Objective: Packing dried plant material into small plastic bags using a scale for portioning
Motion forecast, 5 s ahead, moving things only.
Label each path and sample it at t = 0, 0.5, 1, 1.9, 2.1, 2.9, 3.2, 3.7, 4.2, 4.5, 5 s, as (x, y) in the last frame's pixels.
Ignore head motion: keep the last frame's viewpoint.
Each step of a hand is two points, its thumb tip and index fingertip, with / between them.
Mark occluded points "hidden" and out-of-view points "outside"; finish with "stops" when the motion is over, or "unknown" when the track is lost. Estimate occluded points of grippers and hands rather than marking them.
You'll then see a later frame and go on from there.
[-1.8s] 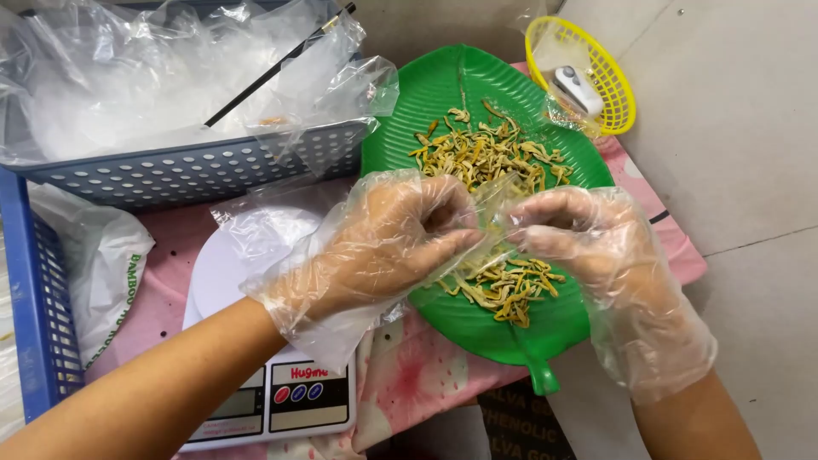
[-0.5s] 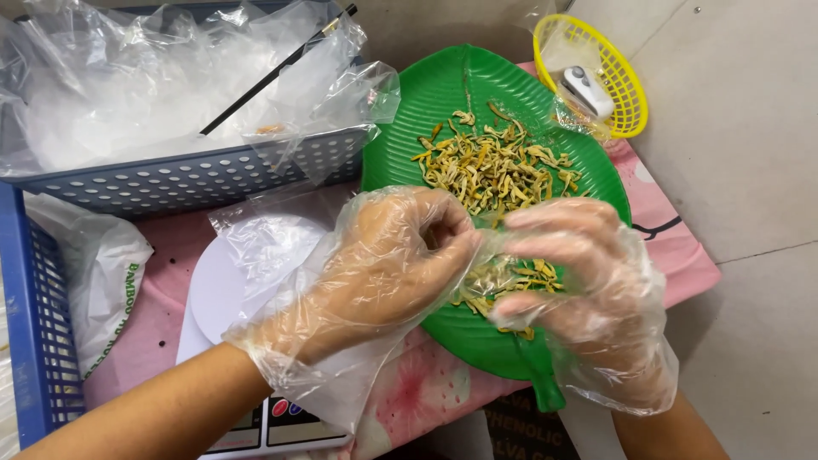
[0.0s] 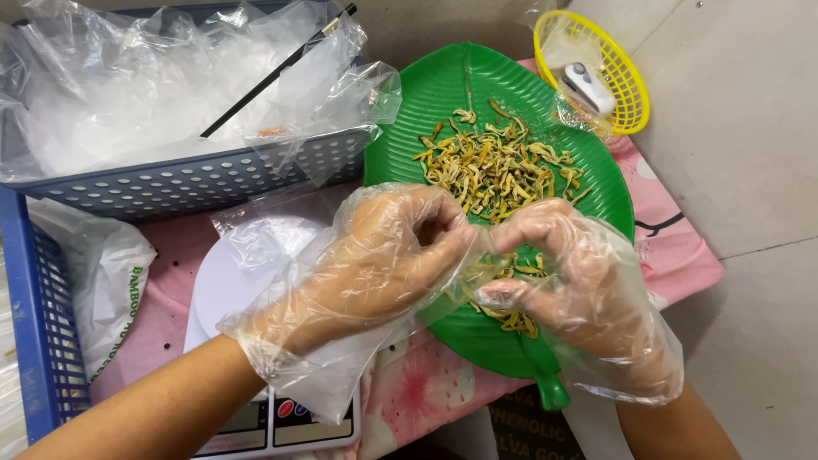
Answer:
small clear plastic bag: (468, 271) (445, 270) (450, 285) (473, 287) (476, 285) (479, 279) (473, 270) (462, 267) (460, 276) (456, 269) (464, 271)
pinch of dried plant strips: hidden hidden (490, 283) (545, 264) (529, 262) hidden hidden hidden hidden hidden hidden
pinch of dried plant strips: hidden hidden hidden hidden hidden hidden hidden (478, 276) (478, 276) (516, 238) (514, 241)
left hand: (466, 231)/(448, 254) (448, 221)/(433, 246) (462, 236)/(448, 259) (476, 246)/(465, 253) (478, 250)/(472, 254) (483, 248)/(478, 253) (474, 234)/(472, 253) (464, 220)/(455, 240) (466, 228)/(455, 247) (459, 225)/(450, 240) (466, 230)/(455, 249)
right hand: (482, 289)/(500, 248) (537, 211)/(542, 204) (484, 266)/(487, 261) (567, 278)/(567, 260) (551, 276)/(550, 263) (500, 259)/(508, 269) (482, 235)/(508, 253) (487, 279)/(490, 269) (485, 279)/(485, 268) (522, 251)/(524, 235) (530, 251)/(528, 239)

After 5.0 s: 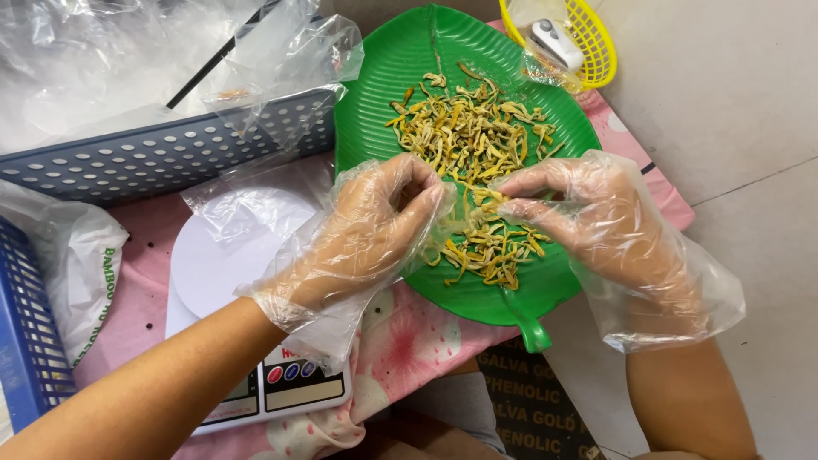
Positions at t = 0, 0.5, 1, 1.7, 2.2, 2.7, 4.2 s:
small clear plastic bag: (438, 230) (440, 234) (441, 231) (432, 221) (445, 235) (506, 164) (455, 158)
pinch of dried plant strips: (487, 197) (473, 216) (456, 184) hidden hidden hidden hidden
left hand: (437, 188)/(429, 209) (440, 190)/(429, 211) (441, 191)/(434, 212) (435, 175)/(428, 200) (452, 168)/(455, 202) (446, 233)/(443, 252) (482, 239)/(483, 215)
right hand: (502, 205)/(501, 194) (488, 220)/(485, 212) (464, 183)/(462, 177) (450, 251)/(451, 245) (509, 159)/(506, 179) (657, 66)/(645, 66) (509, 166)/(527, 171)

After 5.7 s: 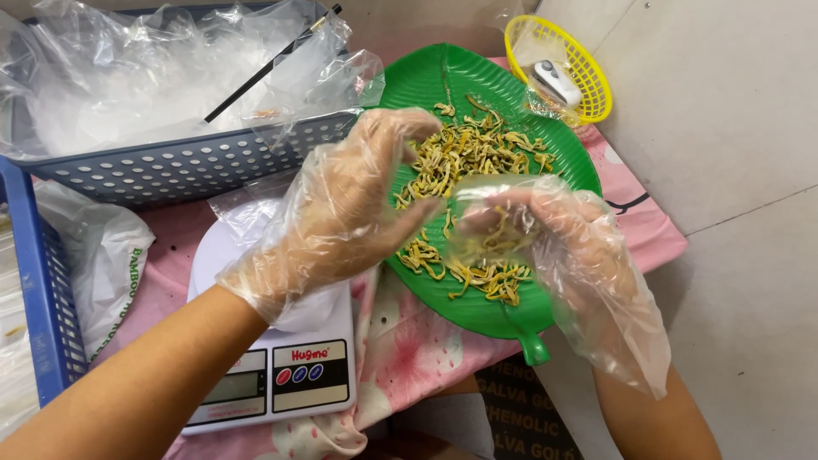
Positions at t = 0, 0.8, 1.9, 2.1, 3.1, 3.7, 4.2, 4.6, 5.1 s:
small clear plastic bag: (492, 220) (472, 262) (485, 256) (486, 248) (465, 250) (455, 264) (472, 220) (491, 187) (495, 206)
left hand: (435, 202)/(435, 132) (386, 198)/(406, 204) (433, 273)/(419, 269) (448, 303)/(422, 289) (443, 193)/(349, 38) (445, 205)/(467, 205) (419, 240)/(430, 246) (436, 239)/(436, 254) (442, 265)/(435, 272)
right hand: (531, 202)/(489, 203) (529, 301)/(467, 306) (546, 225)/(478, 208) (549, 225)/(486, 198) (497, 254)/(441, 233) (482, 258)/(434, 253) (510, 230)/(499, 174) (523, 173)/(534, 123) (545, 152)/(516, 143)

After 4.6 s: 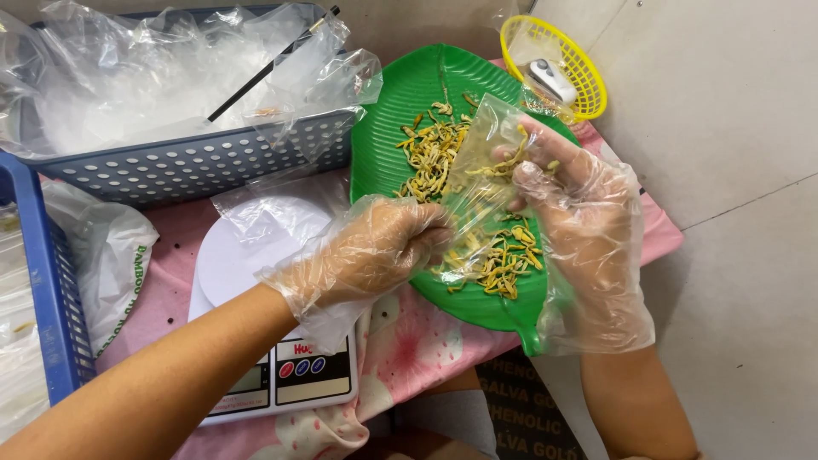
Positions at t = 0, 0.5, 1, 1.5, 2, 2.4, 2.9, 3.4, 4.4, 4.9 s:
small clear plastic bag: (483, 185) (487, 204) (478, 205) (479, 218) (482, 210) (485, 209) (461, 215) (465, 211) (481, 187) (472, 218)
left hand: (430, 238)/(431, 252) (437, 264)/(431, 270) (474, 206)/(462, 191) (448, 198)/(445, 217) (456, 202)/(438, 211) (469, 194)/(447, 195) (449, 168)/(445, 176) (449, 170)/(443, 177) (471, 188)/(432, 154) (465, 215)/(422, 224)
right hand: (513, 171)/(524, 121) (534, 149)/(507, 141) (514, 173)/(509, 152) (525, 169)/(516, 179) (555, 150)/(552, 169) (487, 197)/(504, 187) (492, 201)/(475, 199) (506, 177)/(503, 207) (519, 167)/(515, 180) (488, 198)/(477, 191)

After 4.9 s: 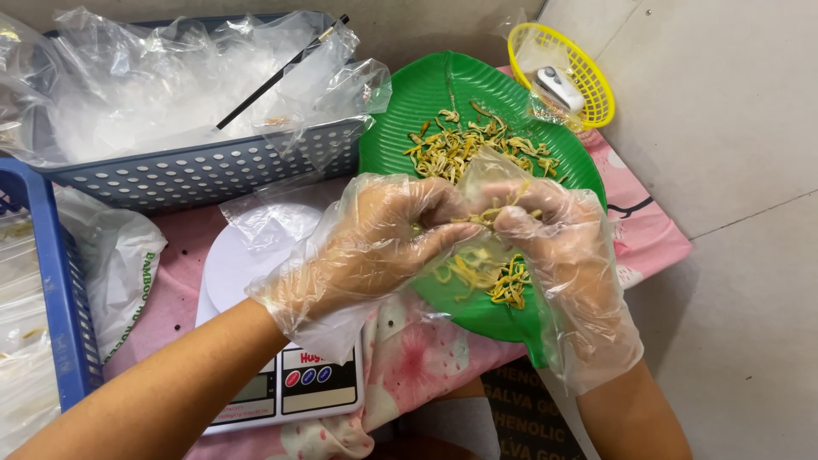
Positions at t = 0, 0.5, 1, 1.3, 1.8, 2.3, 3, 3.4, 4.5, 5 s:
small clear plastic bag: (479, 230) (512, 182) (449, 235) (458, 208) (471, 211) (474, 187) (474, 184) (472, 212) (456, 226) (510, 226)
left hand: (473, 228)/(429, 237) (482, 230)/(481, 250) (469, 209)/(497, 199) (460, 205)/(487, 180) (461, 198)/(495, 194) (487, 221)/(508, 182) (474, 215)/(460, 130) (501, 214)/(499, 156) (439, 134)/(441, 136) (507, 287)/(506, 205)
right hand: (495, 210)/(484, 202) (550, 167)/(556, 161) (474, 274)/(459, 274) (474, 271)/(463, 257) (481, 238)/(499, 200) (492, 208)/(509, 183) (486, 213)/(474, 204) (489, 223)/(487, 214) (482, 243)/(474, 244) (505, 239)/(507, 242)

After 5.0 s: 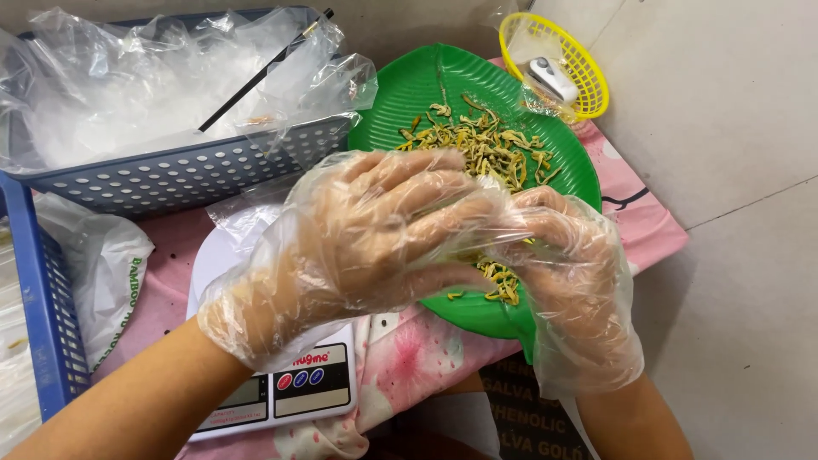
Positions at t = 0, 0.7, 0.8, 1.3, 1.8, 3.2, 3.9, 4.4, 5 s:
small clear plastic bag: (496, 224) (469, 225) (468, 226) (440, 240) (301, 298) outside outside hidden hidden
left hand: (493, 286)/(489, 203) (450, 211)/(452, 217) (452, 212)/(455, 222) (416, 210)/(413, 223) (261, 266)/(261, 292) outside outside outside (252, 171)/(228, 169)
right hand: (491, 237)/(495, 240) (497, 212)/(509, 177) (512, 215)/(519, 150) (473, 218)/(479, 215) (341, 282)/(340, 265) outside outside outside (301, 243)/(292, 228)

